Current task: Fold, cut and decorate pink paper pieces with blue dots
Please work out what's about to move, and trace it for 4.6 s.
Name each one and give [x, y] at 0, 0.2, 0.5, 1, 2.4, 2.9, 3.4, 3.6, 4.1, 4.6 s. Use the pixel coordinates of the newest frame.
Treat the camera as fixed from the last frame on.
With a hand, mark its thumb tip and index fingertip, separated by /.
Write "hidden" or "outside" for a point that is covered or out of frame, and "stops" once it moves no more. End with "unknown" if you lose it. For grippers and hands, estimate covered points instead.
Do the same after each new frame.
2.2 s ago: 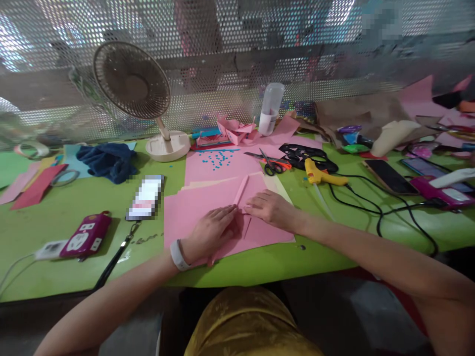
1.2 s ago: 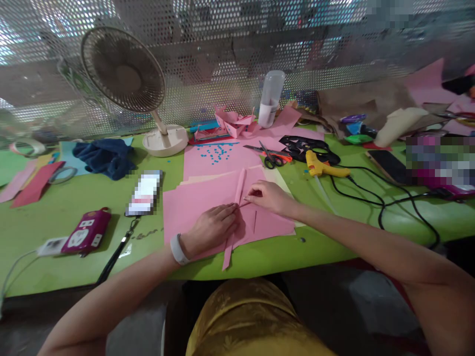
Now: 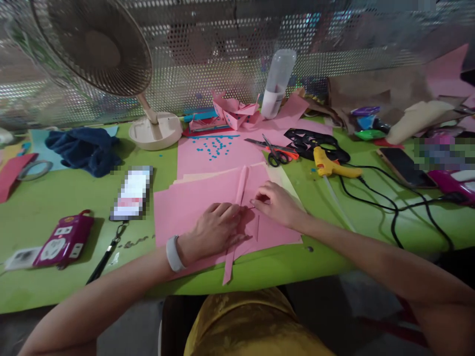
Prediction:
left hand: [251, 240]/[246, 216] [254, 241]/[247, 214] [253, 242]/[244, 216] [254, 240]/[248, 210] [256, 240]/[247, 211] [255, 240]/[249, 210] [255, 239]/[246, 211] [255, 240]/[250, 210] [254, 238]/[249, 211] [257, 208]/[238, 215]
right hand: [253, 201]/[257, 204] [252, 199]/[258, 203] [254, 200]/[255, 199] [254, 200]/[255, 200] [251, 199]/[260, 208] [259, 195]/[259, 199] [252, 227]/[248, 202] [262, 223]/[258, 201] [253, 209]/[267, 212] [254, 210]/[269, 212]

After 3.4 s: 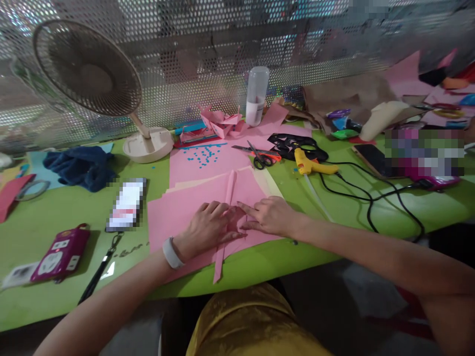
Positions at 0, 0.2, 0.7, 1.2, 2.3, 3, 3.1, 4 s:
left hand: [243, 237]/[234, 213] [242, 239]/[238, 212] [241, 236]/[237, 212] [243, 208]/[226, 216] [230, 203]/[220, 212] [225, 225]/[223, 210] [225, 225]/[223, 210] [231, 228]/[233, 223]
right hand: [241, 226]/[237, 204] [249, 222]/[246, 203] [241, 210]/[254, 211] [242, 211]/[255, 212] [242, 214]/[255, 211] [240, 225]/[249, 216] [241, 224]/[249, 217] [243, 215]/[246, 207]

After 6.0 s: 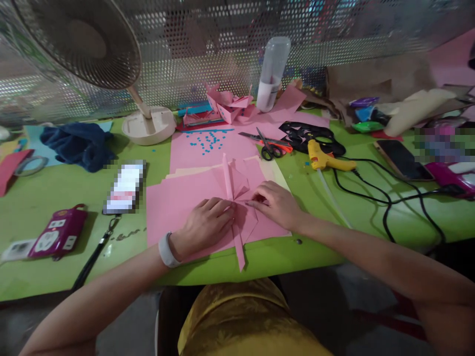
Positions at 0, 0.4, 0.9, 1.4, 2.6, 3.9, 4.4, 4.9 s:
left hand: [232, 220]/[233, 215] [231, 220]/[234, 214] [232, 220]/[235, 213] [233, 221]/[233, 215] [231, 220]/[235, 214] [252, 236]/[245, 207] [251, 238]/[243, 203] [252, 237]/[241, 205]
right hand: [247, 202]/[253, 202] [252, 210]/[248, 211] [245, 208]/[249, 201] [248, 207]/[244, 200] [251, 222]/[245, 213] unknown

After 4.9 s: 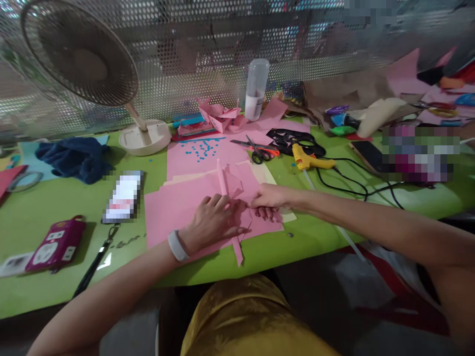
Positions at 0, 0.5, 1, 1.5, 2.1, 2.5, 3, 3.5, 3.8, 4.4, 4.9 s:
folded pink paper piece: [231, 201] [231, 202] [231, 204] [231, 205] [231, 204] [231, 203] [225, 197] [213, 182] [206, 177] [214, 187] [209, 186]
left hand: [248, 233]/[236, 205] [247, 233]/[237, 205] [242, 203]/[222, 210] [232, 204]/[221, 208] [229, 202]/[224, 207] [231, 183]/[218, 196] [203, 172]/[205, 186] [221, 186]/[225, 190] [203, 178]/[205, 186] [213, 182]/[215, 195] [210, 182]/[218, 189]
right hand: [246, 209]/[254, 216] [244, 207]/[254, 215] [242, 208]/[254, 214] [244, 207]/[253, 216] [242, 208]/[252, 216] [243, 205]/[254, 213] [235, 186]/[244, 186] [217, 188]/[221, 188] [240, 168]/[240, 167] [217, 199]/[228, 205] [217, 206]/[226, 215]

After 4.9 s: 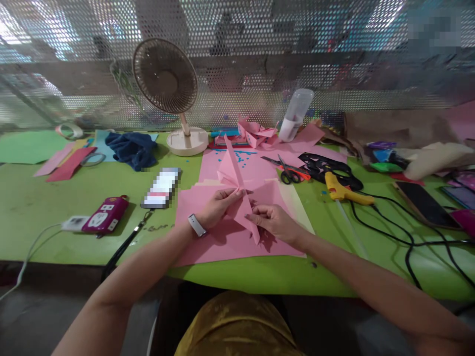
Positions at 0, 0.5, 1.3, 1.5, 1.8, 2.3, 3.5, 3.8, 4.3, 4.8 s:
left hand: [245, 191]/[248, 199] [244, 193]/[247, 201] [248, 198]/[249, 207] [248, 197]/[246, 210] [247, 197]/[247, 209] [250, 200]/[249, 208] [250, 199]/[250, 205] stops
right hand: [247, 215]/[251, 225] [255, 223]/[240, 223] [250, 206]/[252, 205] [250, 206]/[254, 205] [251, 207]/[253, 205] [251, 206]/[253, 206] [256, 202]/[256, 204] [255, 204]/[255, 205] stops

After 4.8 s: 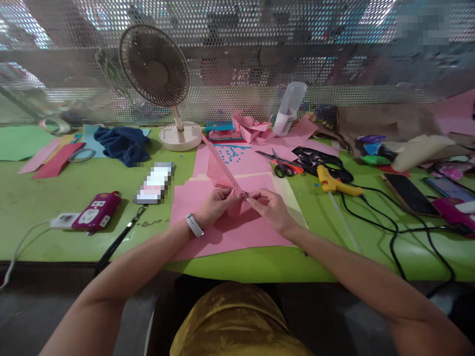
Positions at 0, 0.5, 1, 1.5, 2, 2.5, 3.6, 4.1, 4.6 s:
left hand: [244, 194]/[246, 198] [244, 194]/[245, 201] [244, 194]/[247, 199] [245, 194]/[246, 201] [244, 194]/[244, 202] [245, 194]/[244, 203] [241, 191]/[244, 194] [241, 190]/[244, 193] [239, 187]/[241, 189]
right hand: [247, 199]/[248, 202] [246, 199]/[247, 202] [246, 200]/[246, 202] [245, 201]/[245, 203] [246, 202]/[246, 203] [245, 202]/[246, 205] [248, 195]/[252, 203] [243, 201]/[243, 211] [248, 202]/[248, 198]

